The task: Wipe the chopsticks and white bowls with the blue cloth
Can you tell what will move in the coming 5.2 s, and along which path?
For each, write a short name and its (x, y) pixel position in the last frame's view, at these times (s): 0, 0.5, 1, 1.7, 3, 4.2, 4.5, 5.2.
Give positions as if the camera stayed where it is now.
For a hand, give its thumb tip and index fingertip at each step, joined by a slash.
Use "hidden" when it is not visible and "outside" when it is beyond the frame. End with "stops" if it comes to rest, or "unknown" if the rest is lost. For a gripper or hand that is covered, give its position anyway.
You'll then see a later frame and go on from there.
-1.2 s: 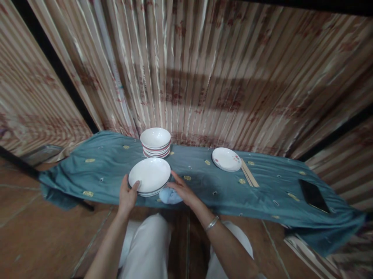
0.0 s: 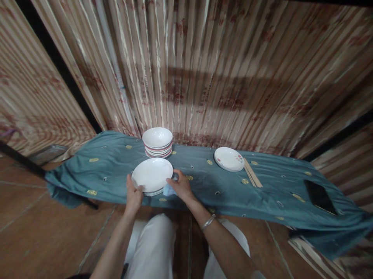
shallow white bowl: (153, 174) (153, 173) (164, 171) (191, 172) (208, 178) stops
light blue cloth: (169, 189) (169, 186) (182, 182) (210, 187) (213, 180) (208, 191) (215, 187) (209, 169)
left hand: (143, 184)/(128, 173) (145, 184)/(128, 175) (146, 192)/(141, 185) (188, 186)/(187, 180) (205, 185)/(192, 175) stops
right hand: (167, 179)/(170, 171) (170, 177)/(171, 167) (182, 173)/(182, 164) (210, 176)/(209, 170) (217, 178)/(214, 173) (210, 192)/(204, 190) (219, 191)/(215, 190) (210, 174)/(207, 167)

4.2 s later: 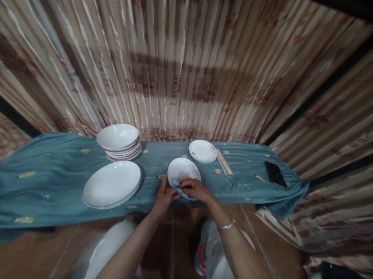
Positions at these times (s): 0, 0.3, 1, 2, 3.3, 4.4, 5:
light blue cloth: (182, 190) (190, 184) (183, 166) (186, 185) (187, 163) (176, 176) (190, 174)
right hand: (183, 190)/(178, 190) (194, 187)/(189, 186) (184, 171)/(181, 164) (190, 190)/(184, 189) (184, 171)/(181, 161) (180, 183)/(173, 175) (191, 180)/(187, 172)

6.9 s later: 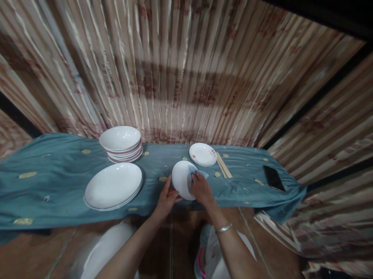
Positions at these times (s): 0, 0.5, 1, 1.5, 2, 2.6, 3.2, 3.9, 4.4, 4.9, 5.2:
shallow white bowl: (186, 181) (187, 181) (188, 180) (190, 180) (192, 182) (190, 176) (189, 177) (185, 179) (182, 178) (177, 180) (175, 181)
light blue cloth: (195, 176) (189, 185) (179, 185) (183, 187) (187, 191) (218, 167) (184, 167) (187, 163) (189, 161) (192, 174) (185, 182)
right hand: (193, 183)/(191, 175) (189, 193)/(186, 187) (180, 196)/(176, 186) (184, 192)/(177, 187) (189, 194)/(182, 191) (223, 167)/(219, 164) (182, 178)/(178, 167) (183, 178)/(182, 164) (188, 172)/(190, 159) (188, 186)/(193, 172) (182, 197)/(184, 182)

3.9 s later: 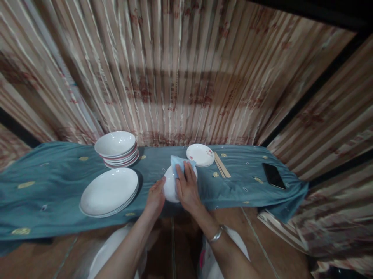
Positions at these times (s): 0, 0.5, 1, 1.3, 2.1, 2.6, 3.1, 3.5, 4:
shallow white bowl: (180, 181) (177, 181) (173, 183) (171, 184) (178, 182) (180, 183) (176, 182) (172, 184) (171, 184)
light blue cloth: (181, 165) (185, 163) (189, 176) (182, 185) (187, 169) (188, 161) (192, 166) (188, 177) (182, 190)
left hand: (167, 178)/(170, 178) (166, 177)/(170, 177) (160, 178)/(164, 178) (158, 180)/(162, 179) (167, 179)/(170, 180) (171, 180)/(171, 181) (163, 179)/(166, 180) (159, 182)/(164, 177) (155, 181)/(161, 177)
right hand: (178, 181)/(177, 166) (183, 175)/(185, 161) (185, 188)/(189, 174) (179, 200)/(180, 184) (179, 185)/(182, 169) (186, 173)/(187, 160) (188, 178)/(193, 166) (182, 189)/(189, 176) (175, 207)/(179, 189)

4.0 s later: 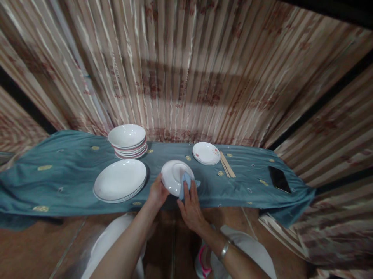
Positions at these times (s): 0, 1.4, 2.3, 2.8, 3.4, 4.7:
shallow white bowl: (177, 177) (181, 178) (179, 177) (178, 177) (179, 176) (190, 177)
light blue cloth: (188, 184) (190, 155) (196, 172) (195, 179) (189, 188) (192, 162)
left hand: (163, 173)/(168, 170) (169, 172)/(173, 170) (163, 173)/(168, 172) (162, 174)/(168, 173) (164, 174)/(170, 172) (177, 169)/(182, 172)
right hand: (180, 199)/(185, 183) (189, 168)/(189, 156) (194, 176)/(198, 167) (188, 188)/(197, 176) (183, 205)/(190, 188) (185, 178)/(183, 165)

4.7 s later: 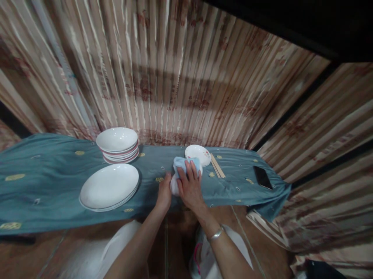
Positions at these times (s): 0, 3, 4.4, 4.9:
light blue cloth: (186, 165) (197, 167) (179, 179) (195, 161)
right hand: (179, 180)/(176, 168) (190, 176)/(195, 165) (173, 199)/(172, 182) (191, 171)/(192, 159)

